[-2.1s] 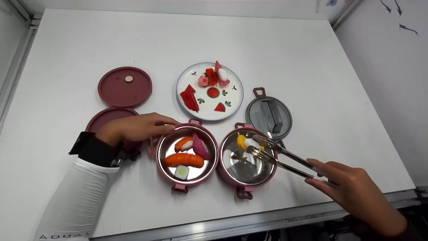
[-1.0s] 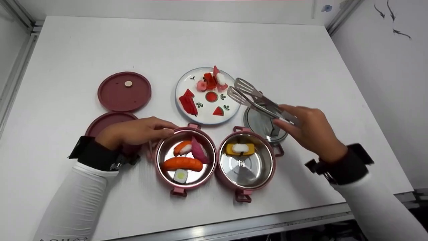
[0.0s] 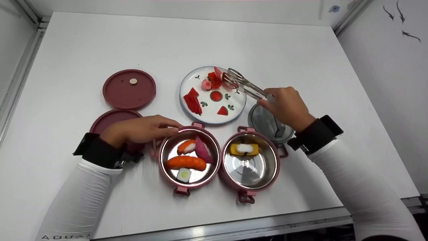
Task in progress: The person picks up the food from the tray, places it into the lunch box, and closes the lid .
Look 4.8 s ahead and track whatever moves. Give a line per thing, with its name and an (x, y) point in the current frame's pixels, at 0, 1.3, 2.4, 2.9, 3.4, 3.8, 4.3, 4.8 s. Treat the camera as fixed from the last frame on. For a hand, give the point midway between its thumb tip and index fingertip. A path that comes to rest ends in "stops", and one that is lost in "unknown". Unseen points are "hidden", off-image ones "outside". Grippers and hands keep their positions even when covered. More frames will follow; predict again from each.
metal tongs: (251, 89) (291, 175) (251, 96) (242, 91) (240, 91) (247, 97) (289, 167) (292, 173)
pink and white toy sushi: (226, 79) (247, 158) (234, 170) stops
red-orange toy crab stick: (215, 80) (215, 80) (215, 80) (216, 80) (216, 80) (221, 83) (250, 142) (247, 165)
right hand: (262, 100) (312, 189) (265, 108) (253, 103) (251, 102) (264, 111) (310, 180) (312, 187)

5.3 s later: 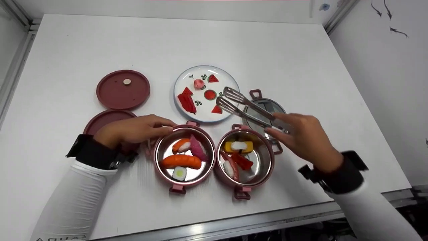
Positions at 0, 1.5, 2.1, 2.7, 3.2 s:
metal tongs: (253, 112) (242, 106) (283, 165) (278, 156) (227, 108)
small round pink toy food: (199, 84) (213, 93) (247, 145) (226, 150) (226, 150)
right hand: (271, 125) (259, 116) (303, 178) (296, 168) (245, 121)

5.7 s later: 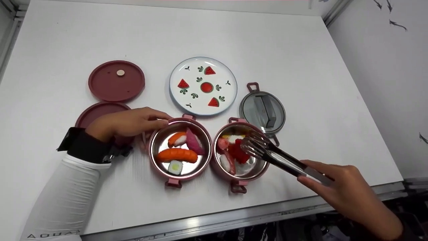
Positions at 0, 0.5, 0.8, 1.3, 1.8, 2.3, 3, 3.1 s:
metal tongs: (284, 161) (283, 132) (290, 78) stops
left hand: (177, 127) (178, 127) (177, 127) (177, 127) (178, 127) (128, 80) (101, 78) (101, 74)
right hand: (301, 172) (302, 143) (298, 91) (296, 80) stops

